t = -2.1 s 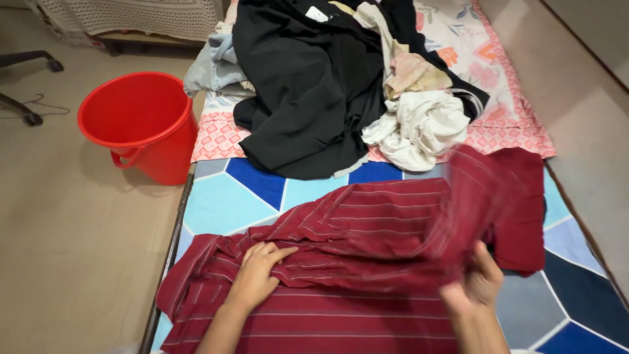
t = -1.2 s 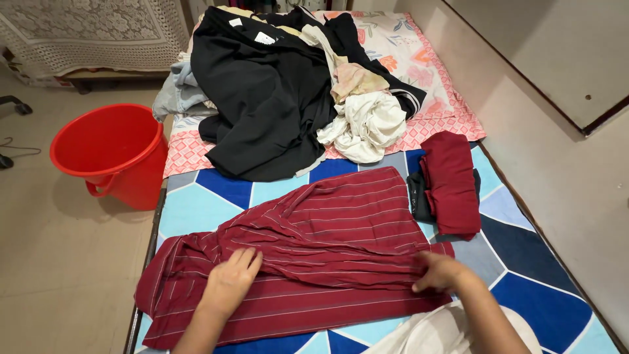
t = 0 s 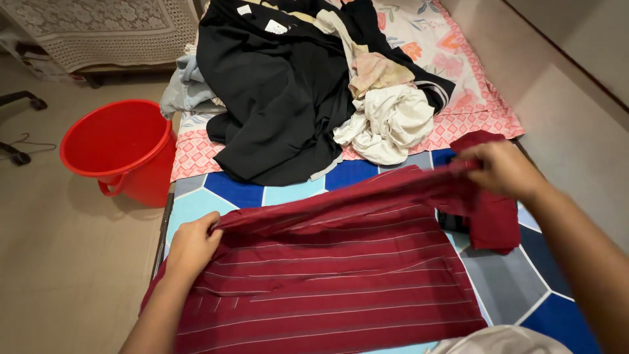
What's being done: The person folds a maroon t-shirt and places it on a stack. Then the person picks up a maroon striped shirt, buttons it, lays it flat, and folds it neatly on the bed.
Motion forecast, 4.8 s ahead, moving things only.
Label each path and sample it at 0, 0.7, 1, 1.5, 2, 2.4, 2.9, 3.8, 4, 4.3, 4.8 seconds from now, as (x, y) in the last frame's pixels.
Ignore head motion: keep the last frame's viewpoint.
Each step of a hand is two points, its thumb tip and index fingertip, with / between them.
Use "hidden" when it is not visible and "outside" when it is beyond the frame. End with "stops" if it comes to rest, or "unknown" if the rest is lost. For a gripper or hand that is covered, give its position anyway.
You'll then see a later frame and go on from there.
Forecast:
maroon striped shirt: (319, 264) (320, 272) (316, 267) (315, 271) (321, 265) (313, 272) (319, 274) (304, 245) (311, 245) stops
left hand: (219, 231)/(220, 223) (249, 254)/(258, 239) (281, 222)/(281, 218) (300, 258)/(303, 239) (318, 248)/(318, 236) (365, 309)/(358, 248) (327, 297)/(321, 242) (265, 187)/(275, 172) (274, 194)/(267, 180) (275, 183)/(269, 177) (266, 181)/(262, 178)
right hand: (473, 179)/(463, 166) (342, 258)/(346, 250) (339, 261)/(359, 264) (324, 277)/(330, 263) (437, 266)/(430, 246) (450, 265)/(448, 275) (458, 260)/(459, 261) (377, 182)/(367, 168) (397, 185)/(391, 171) (402, 185)/(398, 175) (403, 168)/(407, 172)

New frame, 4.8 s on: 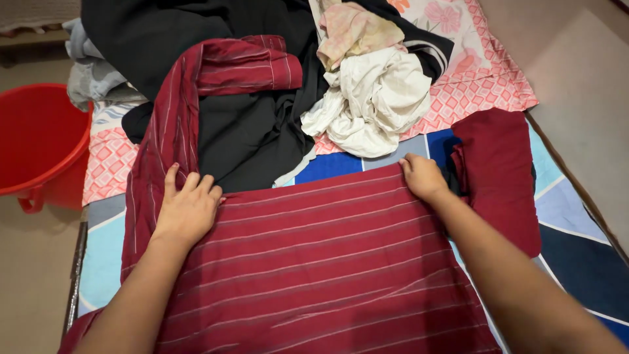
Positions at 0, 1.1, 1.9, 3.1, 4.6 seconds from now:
left hand: (218, 198)/(212, 193) (405, 259)/(401, 253) (371, 239)/(378, 235) (337, 242)/(353, 231) (416, 225)/(432, 212)
right hand: (401, 159)/(405, 162) (438, 258)/(449, 249) (438, 252)/(432, 226) (403, 255)/(389, 225) (395, 317)/(405, 270)

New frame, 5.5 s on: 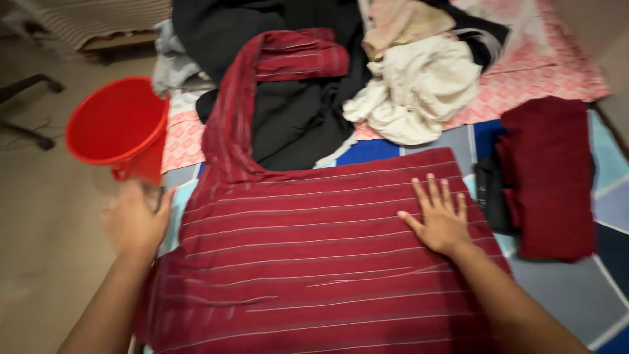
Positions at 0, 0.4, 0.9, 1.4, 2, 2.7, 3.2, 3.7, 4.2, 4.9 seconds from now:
maroon striped shirt: (310, 251) (310, 245) (315, 243) (307, 237) (307, 238) (313, 240) (314, 269) (319, 283) (321, 276) (300, 270)
left hand: (185, 200)/(166, 190) (212, 190)/(209, 184) (195, 217)/(187, 225) (199, 218)/(200, 209) (268, 202)/(256, 173) (222, 166)/(208, 151) (181, 245)/(194, 226) (201, 260)/(209, 249) (222, 270)/(231, 253) (215, 272)/(222, 268)
right hand: (402, 217)/(418, 181) (295, 257)/(275, 237) (211, 266)/(194, 241) (298, 207)/(295, 176) (396, 186)/(407, 156) (407, 180)/(395, 160) (443, 226)/(428, 217) (439, 251)/(427, 239) (288, 164)/(291, 169) (378, 185)/(359, 157)

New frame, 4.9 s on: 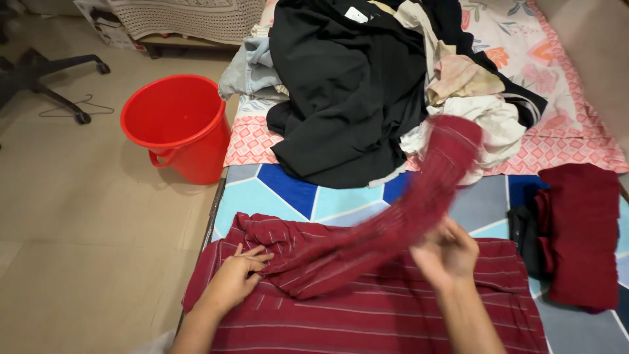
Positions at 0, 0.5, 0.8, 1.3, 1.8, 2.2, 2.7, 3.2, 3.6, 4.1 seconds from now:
maroon striped shirt: (354, 285) (360, 303) (355, 306) (377, 297) (361, 269) (361, 273) (366, 269) (372, 260) stops
left hand: (258, 275)/(265, 272) (269, 289)/(274, 269) (275, 283)/(275, 272) (284, 176)/(277, 171) (268, 215)/(273, 199) (269, 220)/(279, 201) (296, 204)/(314, 190) (300, 180)/(303, 164) (292, 214)/(299, 205) (320, 223)/(328, 210)
right hand: (448, 218)/(424, 190) (548, 292)/(522, 283) (486, 316)/(510, 306) (576, 161)/(597, 141) (477, 287)/(470, 269) (469, 250)/(476, 243) (436, 241)/(445, 219) (450, 210)/(456, 213) (407, 238)/(404, 229) (412, 234)/(412, 232)

